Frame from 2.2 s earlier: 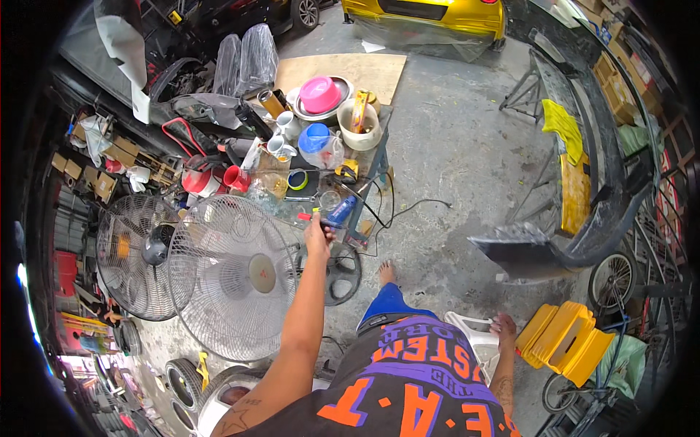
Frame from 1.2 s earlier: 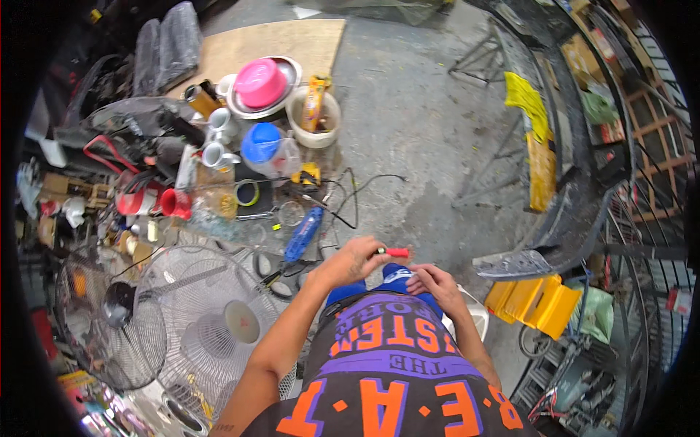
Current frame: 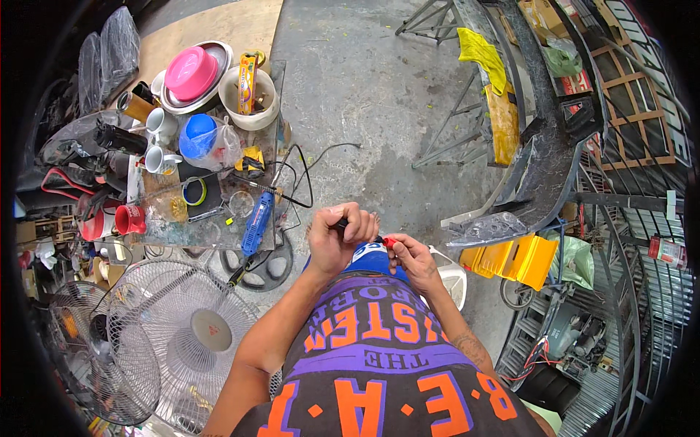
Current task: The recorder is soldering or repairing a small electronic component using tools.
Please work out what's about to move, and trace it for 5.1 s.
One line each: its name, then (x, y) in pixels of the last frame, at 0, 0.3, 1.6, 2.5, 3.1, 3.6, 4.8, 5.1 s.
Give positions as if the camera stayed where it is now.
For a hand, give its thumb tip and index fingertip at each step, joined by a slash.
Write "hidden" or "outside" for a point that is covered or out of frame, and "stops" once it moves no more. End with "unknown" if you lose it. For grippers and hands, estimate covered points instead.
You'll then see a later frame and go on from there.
marker with red cap: (369, 234) (364, 236) (219, 223) (214, 218) stops
black rotary tool handpiece on flexible shaft: (279, 193) (279, 193) (279, 193) (250, 194) (329, 188) (326, 158) (313, 180) (298, 212)
small sanding drum bit: hidden hidden hidden hidden (324, 165) (329, 128) hidden hidden
left hand: (336, 208)/(345, 236) (340, 213)/(345, 240) (202, 217)/(193, 223) (254, 183)/(261, 191) (343, 207)/(338, 209) (266, 228)/(266, 229) (268, 263)/(278, 262) (269, 257)/(275, 254)
right hand: (396, 243)/(382, 240) (388, 244)/(375, 243) (419, 257)/(418, 259) (421, 247)/(419, 250) (340, 230)/(337, 219) (326, 184)/(324, 191) (316, 197)/(320, 210) (311, 223)/(310, 228)

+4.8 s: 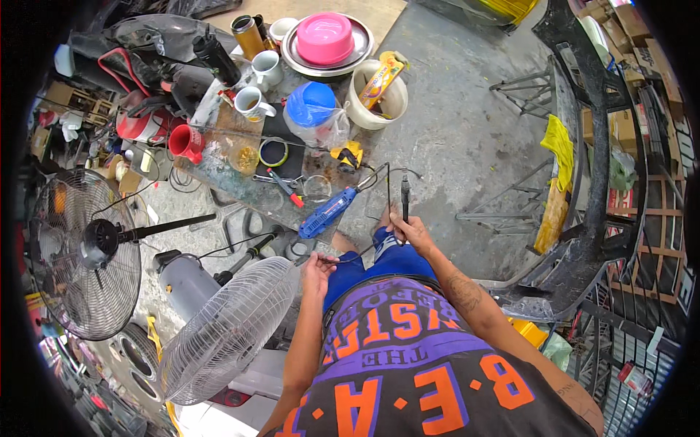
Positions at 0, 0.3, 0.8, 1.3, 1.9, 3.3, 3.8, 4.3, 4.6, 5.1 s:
black rotary tool handpiece on flexible shaft: (406, 203) (381, 223) (394, 210) (415, 191) (427, 202) (461, 248) (476, 231) (461, 216) (448, 221) (415, 244)
small sanding drum bit: hidden hidden hidden hidden (441, 176) hidden (490, 194) (467, 182) (446, 192) (433, 193)
left hand: (312, 252)/(321, 255) (315, 246)/(322, 246) (326, 260)/(332, 245) (398, 244)/(395, 247) (385, 228)/(397, 242) (403, 199)/(408, 203) (372, 230)/(373, 236) (341, 238)/(344, 242) (329, 222)/(331, 223) (303, 184)/(299, 189)
right hand: (393, 216)/(389, 229) (378, 237)/(371, 239) (386, 226)/(388, 239) (401, 214)/(395, 226) (423, 207)/(408, 213) (443, 280)/(433, 285) (450, 254)/(438, 261) (437, 242)/(427, 248) (430, 248)/(420, 253) (412, 256)/(404, 255)

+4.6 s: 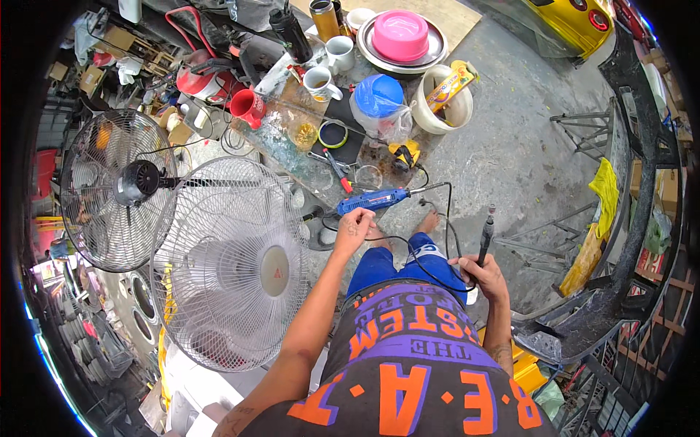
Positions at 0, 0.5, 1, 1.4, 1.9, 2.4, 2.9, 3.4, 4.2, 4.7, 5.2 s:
black rotary tool handpiece on flexible shaft: (486, 239) (450, 254) (450, 253) (464, 240) (484, 231) (473, 235) (471, 214) (471, 209) (481, 215) (474, 214) (487, 213)
thin metal pin: hidden hidden hidden (382, 206) (373, 213) (397, 206) (459, 202) (465, 209) (473, 207) (469, 209) (474, 207)
small sanding drum bit: (491, 210) (478, 208) (466, 206) (456, 205) (479, 195) (478, 184) (476, 168) (476, 168) (494, 176) (492, 175) (501, 181)
left hand: (371, 213)/(374, 215) (354, 171)/(349, 175) (360, 174)/(351, 176) (393, 214)/(391, 208) (376, 210)/(378, 210) (392, 208)/(392, 204) (445, 207)/(442, 202) (453, 214)/(446, 210) (467, 209)/(461, 205) (460, 211)/(458, 208) (461, 213)/(469, 198)
right hand: (463, 260)/(453, 264) (444, 264)/(436, 263) (444, 263)/(435, 259) (459, 253)/(454, 249) (475, 255)/(469, 237) (471, 248)/(459, 250) (471, 234)/(466, 203) (464, 233)/(464, 202) (505, 189)/(481, 181) (496, 187)/(478, 186) (487, 200)/(472, 211)

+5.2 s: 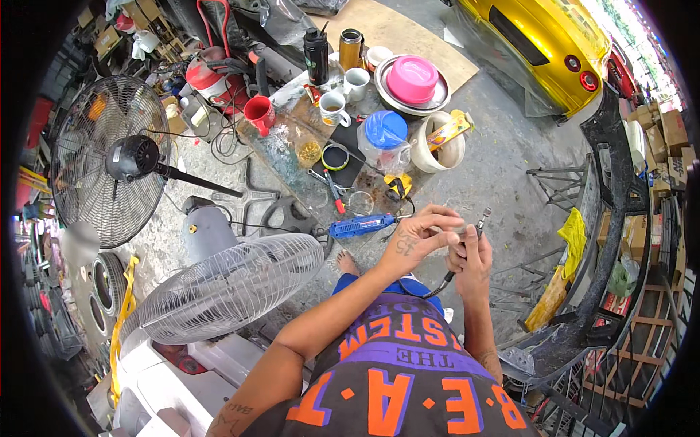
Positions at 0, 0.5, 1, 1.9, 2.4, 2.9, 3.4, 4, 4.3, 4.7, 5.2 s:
black rotary tool handpiece on flexible shaft: (474, 238) (473, 255) (471, 266) (464, 268) (459, 264) (463, 252) (486, 253) (474, 242) (442, 248) (430, 242) (454, 247)
small silver wrench: (327, 182) (327, 182) (327, 182) hidden hidden (319, 181) (487, 231) (485, 227) (446, 232) (427, 231) (478, 181)
small sanding drum bit: (488, 212) (481, 230) (475, 242) (467, 243) (461, 242) (467, 230) hidden hidden hidden hidden hidden
left hand: (453, 235)/(460, 223) (352, 203)/(352, 200) (330, 186)/(318, 191) (318, 186)/(322, 182) (321, 182)/(320, 182) (326, 174)/(328, 163) (456, 226)/(481, 225) (461, 235)/(476, 227) (436, 239)/(434, 236) (420, 234)/(418, 233) (466, 218)/(455, 202)
right hand: (474, 227)/(461, 236) (470, 249)/(461, 254) (464, 262)/(456, 262) (457, 267)/(447, 266) (451, 261)/(446, 267) (460, 246)/(450, 258) (491, 260)/(474, 265) (472, 244)/(457, 233) (437, 254)/(421, 247) (427, 242)/(414, 240) (446, 246)/(433, 240)

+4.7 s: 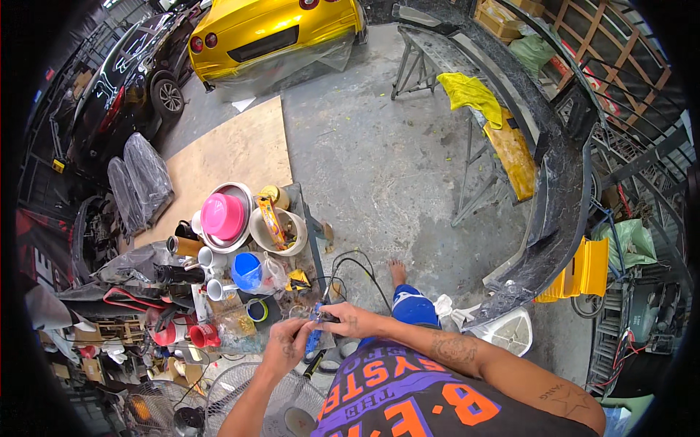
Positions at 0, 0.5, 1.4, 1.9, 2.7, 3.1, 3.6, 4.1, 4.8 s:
black rotary tool handpiece on flexible shaft: (327, 318) (335, 310) (334, 319) (336, 324) (363, 307) (362, 306) (350, 316) (365, 303) (365, 317)
small silver wrench: (307, 324) (264, 290) (298, 309) (284, 304) (294, 305) (291, 300) (322, 330) (285, 328) (268, 316)
small sanding drum bit: hidden hidden (314, 311) (295, 301) hidden hidden hidden hidden hidden
left hand: (311, 327)/(313, 324) (290, 314)/(285, 302) (328, 322)/(318, 310) (303, 312)/(300, 309) (300, 304)/(298, 307) (302, 296)/(301, 296) (340, 322)/(335, 318) (294, 321)/(294, 321) (276, 310)/(276, 315)
right hand: (317, 329)/(321, 326) (321, 324)/(320, 322) (325, 335)/(328, 336) (326, 342)/(326, 338) (350, 312)/(358, 310) (349, 311)/(356, 309) (341, 300)/(342, 312) (354, 284)/(355, 297) (355, 300)/(358, 309)

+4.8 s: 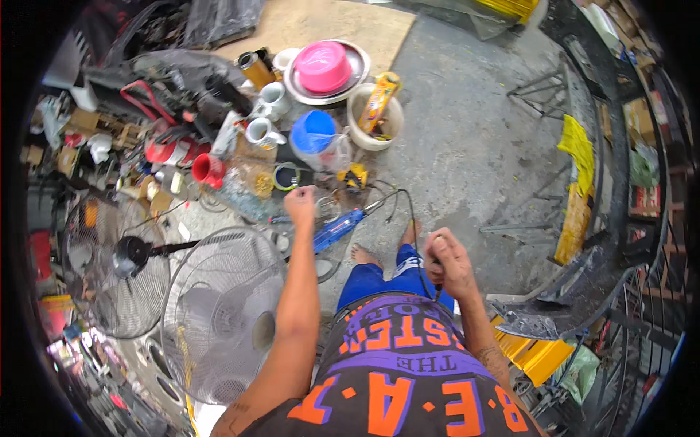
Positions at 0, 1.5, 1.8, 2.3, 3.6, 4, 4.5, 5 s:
black rotary tool handpiece on flexible shaft: (436, 258) (431, 287) (431, 286) (433, 283) (396, 293) (367, 291) (371, 254) (401, 176)
small silver wrench: (299, 186) (381, 256) (372, 252) (339, 221) (373, 294) (344, 294) (344, 246) (328, 204)
small gray cutting disc: hidden (412, 283) (404, 280) (416, 286) hidden hidden (359, 265) (381, 168)
left hand: (313, 186)/(307, 190) (412, 267)/(409, 271) (401, 267)/(400, 269) (370, 225)/(368, 229) (386, 294)/(385, 283) (356, 298)/(350, 298) (350, 247)/(350, 257) (335, 212)/(330, 210)
right hand: (442, 237)/(432, 246) (419, 295)/(410, 286) (430, 294)/(414, 286) (431, 290)/(417, 284) (381, 310)/(381, 288) (363, 308)/(362, 285) (364, 269)/(365, 265) (392, 161)/(374, 179)

